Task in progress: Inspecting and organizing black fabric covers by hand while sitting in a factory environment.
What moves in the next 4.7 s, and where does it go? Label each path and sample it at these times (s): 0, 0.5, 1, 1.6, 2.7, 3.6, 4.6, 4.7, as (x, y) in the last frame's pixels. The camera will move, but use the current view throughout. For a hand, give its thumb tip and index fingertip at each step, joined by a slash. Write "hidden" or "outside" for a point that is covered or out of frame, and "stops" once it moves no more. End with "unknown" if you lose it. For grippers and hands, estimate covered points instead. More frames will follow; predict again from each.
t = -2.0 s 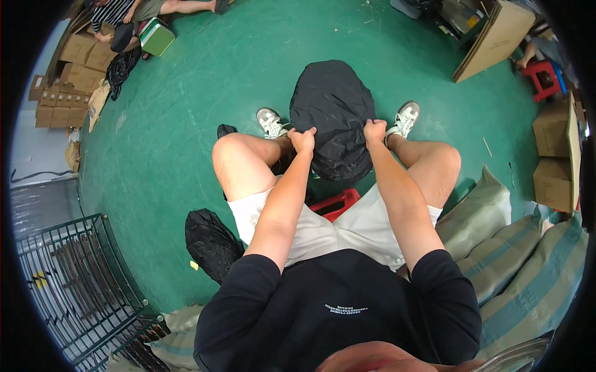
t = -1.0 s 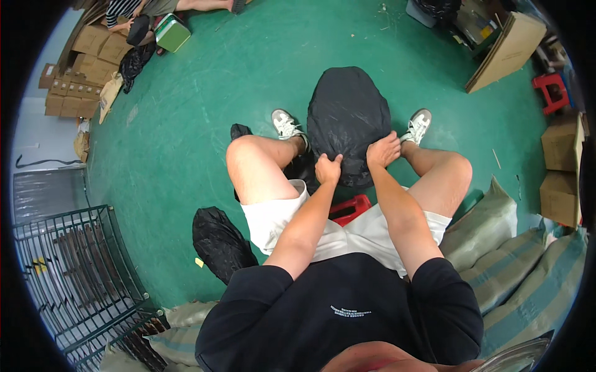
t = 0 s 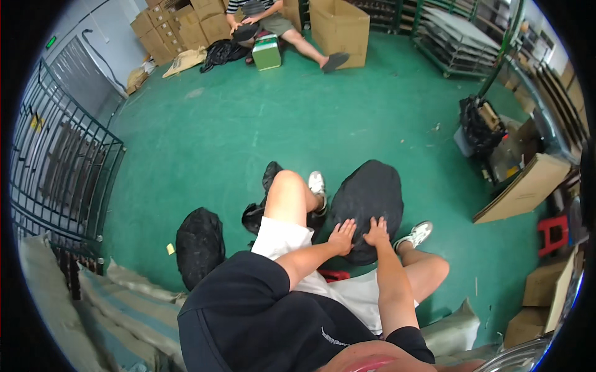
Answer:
black fabric cover: (367, 205) (368, 207) (372, 235) stops
black fabric cover: hidden (249, 257) (249, 257) (263, 259) (260, 255) (412, 161) (419, 172) (418, 172)
left hand: (353, 245)/(354, 224) (353, 260)/(357, 235) (323, 207)/(326, 202) (303, 253)/(291, 239) (253, 240)/(247, 241) (394, 192)/(396, 189) (415, 207)/(415, 203) (416, 210)/(417, 205)
right hand: (364, 233)/(375, 216) (364, 253)/(369, 234) (361, 257)/(370, 235) (362, 266)/(373, 241) (359, 242)/(364, 235) (437, 191)/(419, 176) (428, 180)/(410, 171) (425, 184)/(408, 175)

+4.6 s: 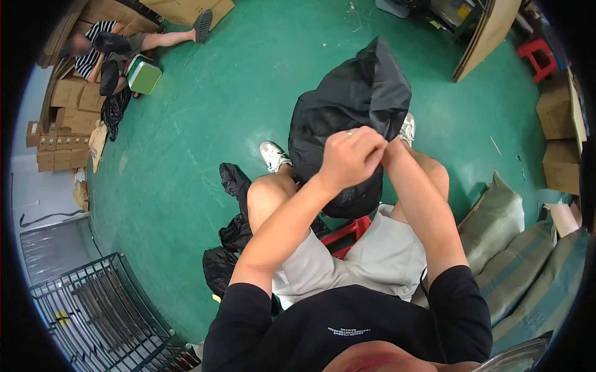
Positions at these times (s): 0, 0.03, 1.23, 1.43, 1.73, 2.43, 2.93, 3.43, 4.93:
black fabric cover: (359, 98) (358, 98) (330, 142) (325, 138) (323, 140) (330, 139) (332, 146) (354, 143) (326, 121)
left hand: (382, 146)/(379, 143) (386, 149)/(384, 144) (301, 96)/(306, 116) (290, 95)/(295, 119) (314, 97)/(320, 118) (303, 105)/(307, 126) (262, 96)/(290, 107) (308, 147)/(321, 121) (251, 112)/(273, 93)
right hand: (379, 92)/(348, 93) (378, 100)/(348, 100) (367, 99)/(360, 106) (358, 109)/(361, 101) (338, 128)/(343, 101) (339, 134)/(344, 101) (367, 111)/(353, 111) (365, 103)/(355, 107) (369, 103)/(365, 93)

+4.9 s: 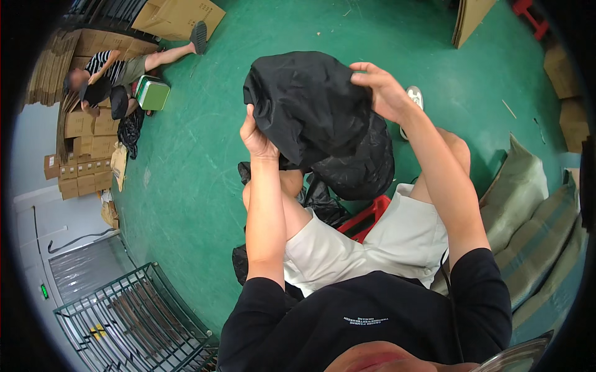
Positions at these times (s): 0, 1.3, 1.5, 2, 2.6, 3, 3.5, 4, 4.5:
black fabric cover: (309, 104) (319, 102) (331, 91) (326, 84) (338, 98) (343, 122) (344, 129) (345, 125) (349, 129)
left hand: (245, 109)/(263, 88) (226, 104)/(264, 83) (230, 102)/(280, 82) (284, 88)/(293, 80) (296, 94)/(296, 100) (314, 133)/(314, 139) (334, 153)/(335, 164) (336, 165)/(336, 175) (325, 131)/(302, 123)
right hand: (359, 79)/(353, 70) (362, 69)/(356, 66) (375, 62)/(362, 52) (355, 65)/(350, 54) (365, 80)/(372, 80) (385, 116)/(388, 120) (375, 133)/(379, 139) (383, 140)/(387, 145) (382, 151)/(386, 157)

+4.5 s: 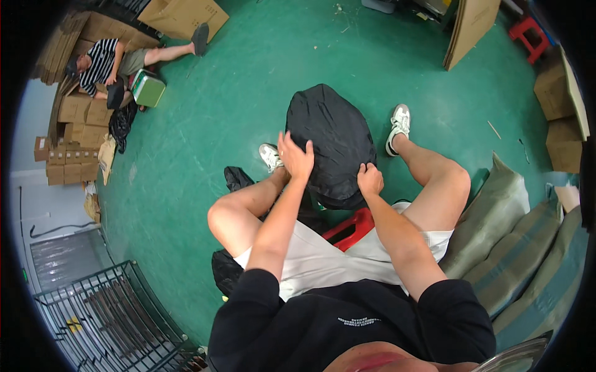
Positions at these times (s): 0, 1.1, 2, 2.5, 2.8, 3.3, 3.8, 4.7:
black fabric cover: (332, 141) (320, 166) (327, 169) stops
black fabric cover: hidden (221, 272) (258, 235) (185, 242) (236, 113) (318, 58) (311, 69) (281, 88)
left hand: (309, 142)/(287, 133) (271, 213)/(267, 195) (259, 238)/(259, 241) (168, 220)/(168, 221) (283, 109)/(277, 102) (330, 83)/(332, 81) (332, 90)/(332, 93) (294, 85)/(299, 86)
right hand: (363, 165)/(366, 170) (371, 163)/(374, 166) (371, 164)/(376, 166) (311, 149)/(319, 143) (319, 92)/(292, 108) (351, 66)/(337, 65) (341, 71)/(326, 71) (302, 121)/(307, 76)

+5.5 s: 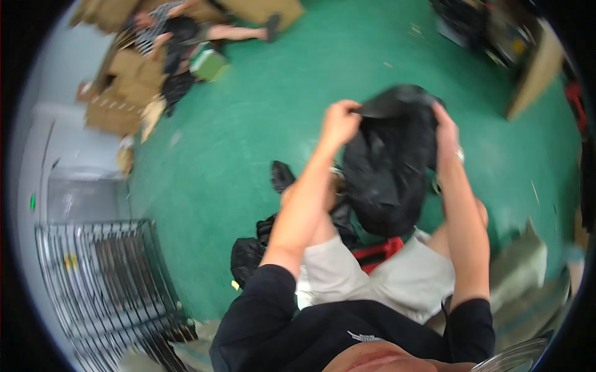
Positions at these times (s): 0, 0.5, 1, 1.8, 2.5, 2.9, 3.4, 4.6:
black fabric cover: (396, 135) (392, 134) (382, 132) (399, 126) (388, 128) (398, 132) (389, 135) (409, 137)
left hand: (354, 117)/(358, 107) (362, 104)/(371, 103) (363, 114)/(356, 97) (377, 113)/(375, 122) (315, 92)/(328, 89) (343, 106)/(358, 104) (349, 100)/(363, 101) (349, 84)/(377, 84)
right hand: (434, 104)/(419, 103) (418, 130)/(421, 108) (409, 118)/(399, 109) (427, 110)/(409, 104) (450, 108)/(439, 101) (450, 113)/(435, 103) (434, 107)/(428, 105) (451, 127)/(439, 119)

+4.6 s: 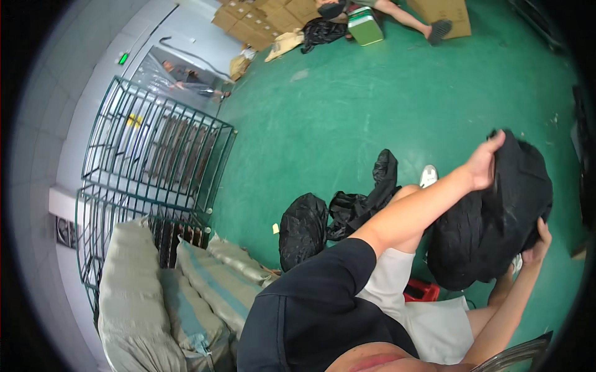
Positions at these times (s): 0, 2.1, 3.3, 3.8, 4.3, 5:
black fabric cover: (512, 205) (525, 182) (480, 220) (474, 225) (464, 226) (471, 223)
left hand: (498, 127)/(517, 143) (501, 149)/(494, 114) (444, 208)/(439, 214) (451, 226)/(443, 223) (446, 237)/(435, 232) (452, 267)/(457, 236)
right hand: (541, 220)/(536, 205) (549, 188)/(546, 179) (491, 241)/(493, 248) (482, 248)/(484, 251) (475, 255)/(482, 266) (468, 253)/(489, 248)

